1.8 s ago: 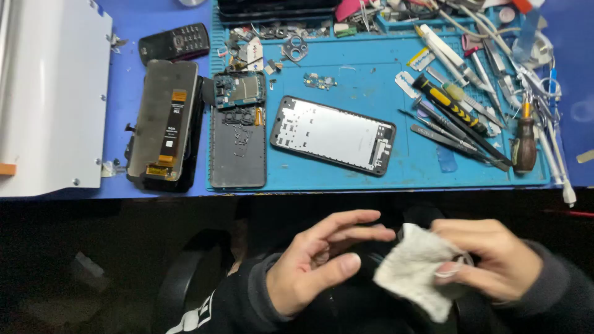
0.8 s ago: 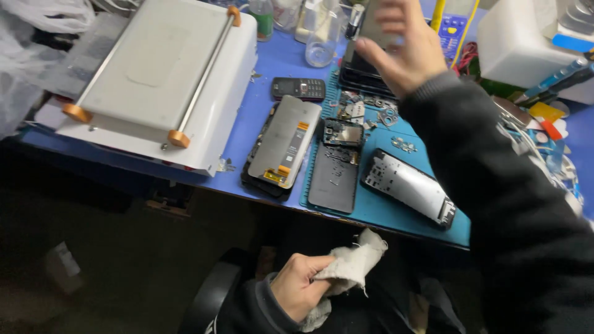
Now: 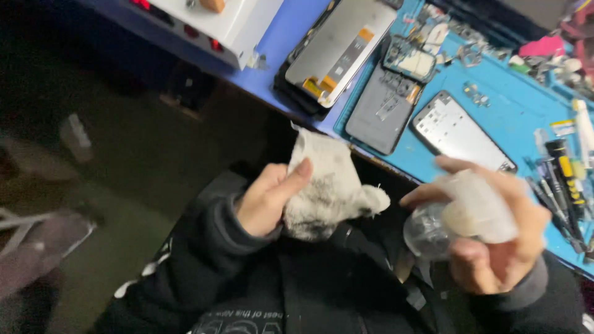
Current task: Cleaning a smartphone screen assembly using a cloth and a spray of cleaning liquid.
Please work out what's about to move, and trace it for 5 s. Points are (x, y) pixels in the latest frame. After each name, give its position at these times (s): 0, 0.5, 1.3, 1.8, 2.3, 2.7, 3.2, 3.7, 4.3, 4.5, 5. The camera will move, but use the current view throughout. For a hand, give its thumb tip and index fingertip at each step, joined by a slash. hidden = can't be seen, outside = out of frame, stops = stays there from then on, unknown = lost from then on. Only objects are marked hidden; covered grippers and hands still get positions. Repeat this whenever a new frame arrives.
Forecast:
stained white cloth: (327, 186) (321, 184) (317, 187) (309, 213) (332, 211) (420, 216) (465, 214) (502, 272) (564, 273) outside (582, 211)
clear plastic spray bottle: (450, 223) (366, 262) (379, 254) (389, 81) outside stops
black phone frame with silver plate: (462, 136) (462, 136) (462, 136) (462, 136) (462, 136) (462, 136) (462, 136) (462, 136) (462, 136) (462, 136) (498, 171)
left hand: (309, 166)/(338, 176) (295, 160)/(334, 164) (292, 164)/(332, 168) (295, 183)/(319, 199) (319, 185)/(343, 209) (415, 218)/(400, 238) (493, 184)/(487, 204) (476, 246)/(473, 253) (489, 237)/(515, 223) (454, 164)/(528, 140) (491, 162)/(524, 146)
right hand: (476, 240)/(488, 169) (372, 245)/(347, 236) (394, 237)/(366, 223) unknown

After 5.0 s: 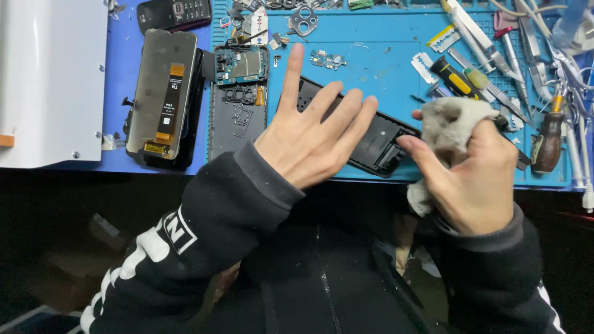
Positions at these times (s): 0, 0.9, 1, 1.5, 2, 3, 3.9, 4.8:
stained white cloth: (450, 135) (408, 121) (412, 125) (399, 149) (409, 149) (396, 127) (391, 158) (406, 165)
black phone frame with silver plate: (357, 130) (304, 116) (285, 114) (274, 132) (278, 136) (288, 150) (271, 146) (277, 156)
left hand: (345, 125)/(360, 97) (353, 117)/(346, 82) (340, 101)/(322, 68) (331, 115)/(303, 88) (335, 115)/(305, 97) (341, 134)/(314, 112) (337, 138)/(306, 113) (338, 136)/(313, 112)
right hand: (409, 139)/(431, 118) (402, 104)/(383, 100) (416, 104)/(395, 103) (381, 140)/(384, 130) (395, 139)/(400, 133) (372, 120)/(383, 128) (372, 145)/(389, 157) (383, 166)/(388, 161)

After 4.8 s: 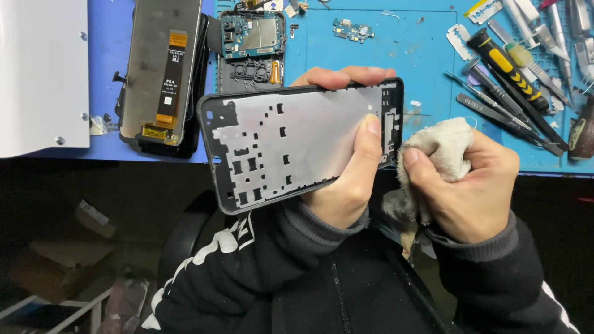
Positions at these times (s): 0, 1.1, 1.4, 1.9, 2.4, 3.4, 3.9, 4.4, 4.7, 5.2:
stained white cloth: (436, 153) (459, 131) (454, 140) (455, 129) (442, 149) (459, 153) (460, 172) (455, 167) (467, 136) (448, 162)
black phone frame with silver plate: (302, 142) (321, 155) (319, 159) (320, 153) (311, 147) (373, 104) (368, 101) (362, 103) (378, 114) (367, 115)
left hand: (372, 121)/(348, 93) (384, 136)/(360, 107) (385, 140)/(363, 112) (388, 135)/(362, 98) (382, 123)/(354, 78) (397, 127)/(398, 112) (398, 123)/(395, 104) (397, 130)/(397, 109) (405, 142)/(408, 122) (396, 147)/(399, 129)
right hand: (410, 153)/(416, 148) (429, 129)/(433, 133) (424, 135)/(428, 140) (422, 128)/(428, 128) (410, 149)/(418, 147) (434, 154)/(447, 148) (432, 170)/(437, 167) (430, 147)/(446, 156) (434, 128)/(451, 139) (420, 144)/(439, 149)

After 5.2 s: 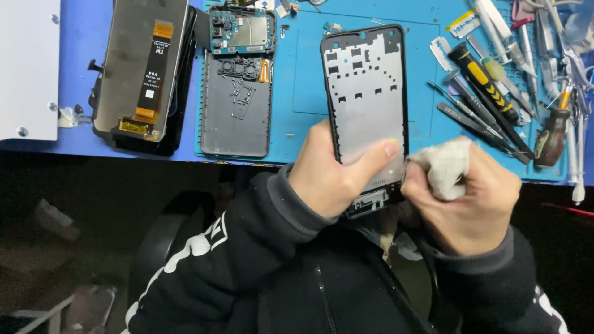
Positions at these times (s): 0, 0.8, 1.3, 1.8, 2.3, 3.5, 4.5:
stained white cloth: (442, 169) (470, 118) (506, 80) (466, 116) (445, 172) (435, 159) (452, 103)
black phone frame with silver plate: (366, 121) (387, 136) (402, 158) (384, 141) (344, 98) (358, 112) (375, 162)
left hand: (394, 153)/(395, 136) (409, 160)/(414, 138) (415, 176)/(414, 156) (407, 165)/(408, 147) (375, 124)/(375, 105) (382, 147)/(380, 124) (388, 173)/(388, 157)
right hand: (415, 151)/(434, 156) (433, 110)/(447, 106) (460, 74)/(474, 83) (431, 110)/(451, 122) (416, 167)/(423, 160) (407, 146)/(423, 149) (418, 98)/(430, 100)

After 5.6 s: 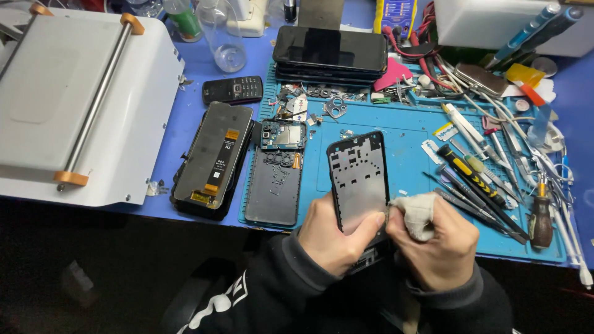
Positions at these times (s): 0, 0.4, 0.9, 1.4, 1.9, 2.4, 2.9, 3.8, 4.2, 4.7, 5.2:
stained white cloth: (416, 215) (407, 215) (426, 202) (428, 219) (416, 252) (431, 259) (390, 195) (458, 260) (467, 252) (467, 235) (421, 225)
black phone frame with silver plate: (359, 197) (348, 193) (371, 205) (365, 211) (345, 202) (347, 202) (370, 233) (350, 212) (373, 279) stops
left hand: (383, 223)/(381, 207) (375, 218)/(371, 204) (390, 229)/(385, 215) (383, 228)/(382, 215) (370, 225)/(370, 211) (352, 208)/(358, 198) (366, 222)/(380, 222) (345, 206)/(365, 203) (362, 263)/(398, 261) (342, 241)/(399, 262) (344, 245)/(394, 268)
right hand: (394, 205)/(404, 198) (386, 205)/(397, 199) (402, 195)/(414, 190) (401, 211)/(409, 209) (394, 242)/(401, 237) (401, 259)/(405, 246) (401, 222)/(396, 216) (453, 259)/(438, 240) (445, 242)/(443, 230) (447, 234)/(442, 226) (407, 233)/(402, 216)

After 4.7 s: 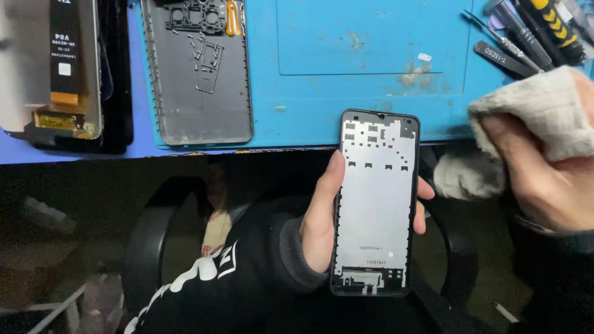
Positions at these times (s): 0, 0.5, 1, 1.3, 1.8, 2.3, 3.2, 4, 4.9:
stained white cloth: (529, 121) (458, 111) (384, 98) (431, 104) (377, 104) (436, 112) (402, 104) (429, 105) (428, 102)
left hand: (328, 148)/(414, 171) (332, 153)/(403, 178) (333, 154)/(399, 183) (338, 154)/(407, 194) (335, 160)/(401, 191) (334, 158)/(401, 185) (331, 153)/(401, 183) (329, 156)/(401, 180) (327, 152)/(402, 193)
right hand: (492, 122)/(487, 109) (430, 126)/(427, 100) (394, 118)/(380, 87) (420, 120)/(405, 96) (390, 128)/(372, 89) (421, 132)/(407, 93) (415, 129)/(394, 89) (414, 123)/(398, 91) (423, 123)/(400, 87)

